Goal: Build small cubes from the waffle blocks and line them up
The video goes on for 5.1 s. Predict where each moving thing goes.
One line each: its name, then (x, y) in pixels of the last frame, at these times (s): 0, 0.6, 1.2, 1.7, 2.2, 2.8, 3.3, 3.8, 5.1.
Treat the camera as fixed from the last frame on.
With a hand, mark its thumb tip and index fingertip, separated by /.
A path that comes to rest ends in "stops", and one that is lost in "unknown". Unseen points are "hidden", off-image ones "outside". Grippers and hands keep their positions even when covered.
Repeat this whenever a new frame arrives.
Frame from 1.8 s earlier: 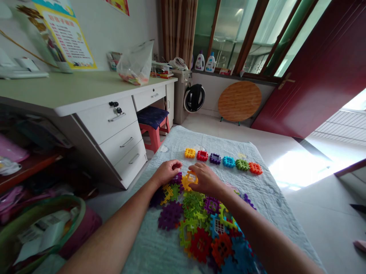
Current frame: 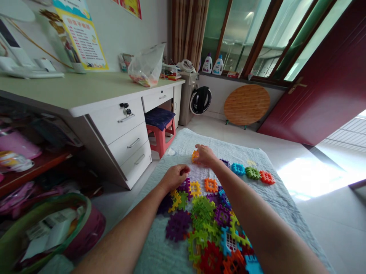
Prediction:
purple waffle block: (184, 185) (184, 185) (184, 185) (185, 187) (187, 189) (192, 184) (190, 175) (196, 186) (200, 185)
left hand: (188, 174)/(191, 173) (188, 173)/(190, 170) (187, 171)/(188, 168) (191, 188)/(188, 178) (184, 200)/(186, 188) (195, 191)/(197, 189) (192, 178)/(196, 172) (192, 191)/(197, 176) (204, 194)/(198, 184)
right hand: (195, 160)/(195, 148) (199, 163)/(198, 149) (192, 187)/(186, 186) (215, 179)/(210, 171) (256, 192)/(254, 188) stops

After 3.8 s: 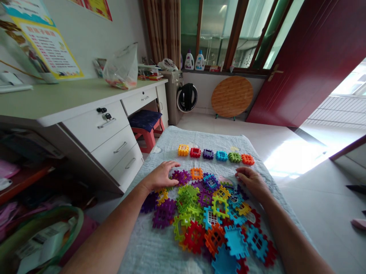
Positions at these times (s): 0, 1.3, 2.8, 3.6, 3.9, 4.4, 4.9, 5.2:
purple waffle block: (181, 177) (185, 176) (170, 167) (171, 153) (173, 149) stops
left hand: (176, 182)/(181, 167) (189, 182)/(182, 174) (172, 173)/(167, 165) (171, 158)/(172, 151) (172, 156)/(175, 150) stops

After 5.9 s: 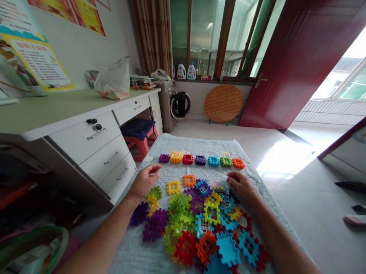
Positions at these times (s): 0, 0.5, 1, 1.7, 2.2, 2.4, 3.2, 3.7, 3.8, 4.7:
left hand: (161, 173)/(161, 168) (157, 174)/(159, 168) (160, 164)/(168, 154) (161, 164)/(168, 151) (158, 173)/(157, 157) (157, 175)/(158, 166) (158, 178)/(159, 173) stops
right hand: (229, 179)/(227, 176) (228, 179)/(227, 176) (228, 179)/(227, 176) (229, 179)/(227, 176) (229, 179)/(227, 176) (229, 179)/(227, 176) (229, 180)/(227, 176) (228, 181)/(226, 177) (227, 187)/(223, 179) (228, 185)/(225, 175)

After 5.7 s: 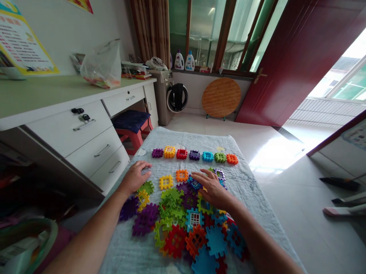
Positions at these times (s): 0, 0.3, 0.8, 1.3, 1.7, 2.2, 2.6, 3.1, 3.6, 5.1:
dark purple window waffle block: (195, 183) (197, 184) (221, 174) (219, 174) (218, 175) (218, 174) (218, 174) (207, 157) (195, 153) (195, 154)
dark purple frame waffle block: (220, 174) (220, 174) (223, 176) (220, 176) (220, 176) (219, 175) (219, 175) (207, 158) (194, 155) (195, 155)
right hand: (203, 190)/(191, 177) (203, 194)/(192, 180) (224, 177)/(219, 167) (218, 180)/(217, 168) (218, 180)/(216, 168) (217, 179)/(215, 167) (217, 180)/(215, 167) (206, 164)/(205, 153) (193, 159)/(194, 149) (233, 173)/(233, 169)

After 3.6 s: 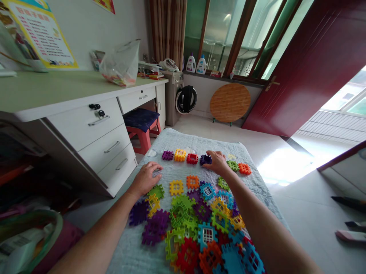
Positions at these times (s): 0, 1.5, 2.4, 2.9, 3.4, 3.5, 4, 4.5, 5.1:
lime green open-frame waffle block: (220, 220) (220, 220) (220, 220) (224, 217) (229, 200) (234, 195) (237, 187) (233, 182) (238, 187)
right hand: (204, 165)/(205, 154) (248, 185)/(247, 180) (247, 188)/(245, 183) (229, 233)/(222, 212) (231, 212)/(225, 193) (233, 203)/(230, 188) (235, 190)/(233, 181) (234, 183)/(231, 183) (239, 183)/(234, 179)

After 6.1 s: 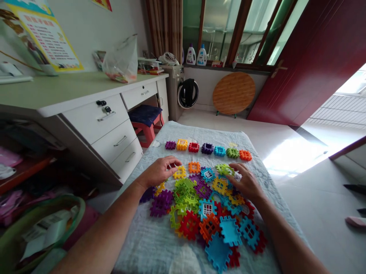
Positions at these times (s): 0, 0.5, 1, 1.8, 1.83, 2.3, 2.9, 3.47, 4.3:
lime green solid waffle block: (185, 188) (185, 188) (185, 188) (185, 188) (185, 188) (189, 192) (190, 185) (191, 176) (190, 173)
left hand: (177, 168)/(181, 165) (168, 171)/(169, 169) (174, 167)/(178, 162) (183, 176)/(191, 170) (183, 174)/(190, 169) (192, 203)/(202, 185) (194, 189)/(197, 187) (194, 168)/(195, 159) (192, 179)/(196, 163)
right hand: (228, 175)/(228, 166) (225, 178)/(223, 169) (224, 178)/(224, 168) (224, 179)/(224, 169) (224, 179)/(224, 169) (224, 179)/(224, 170) (217, 182)/(215, 171) (215, 183)/(212, 171) (226, 175)/(225, 166)

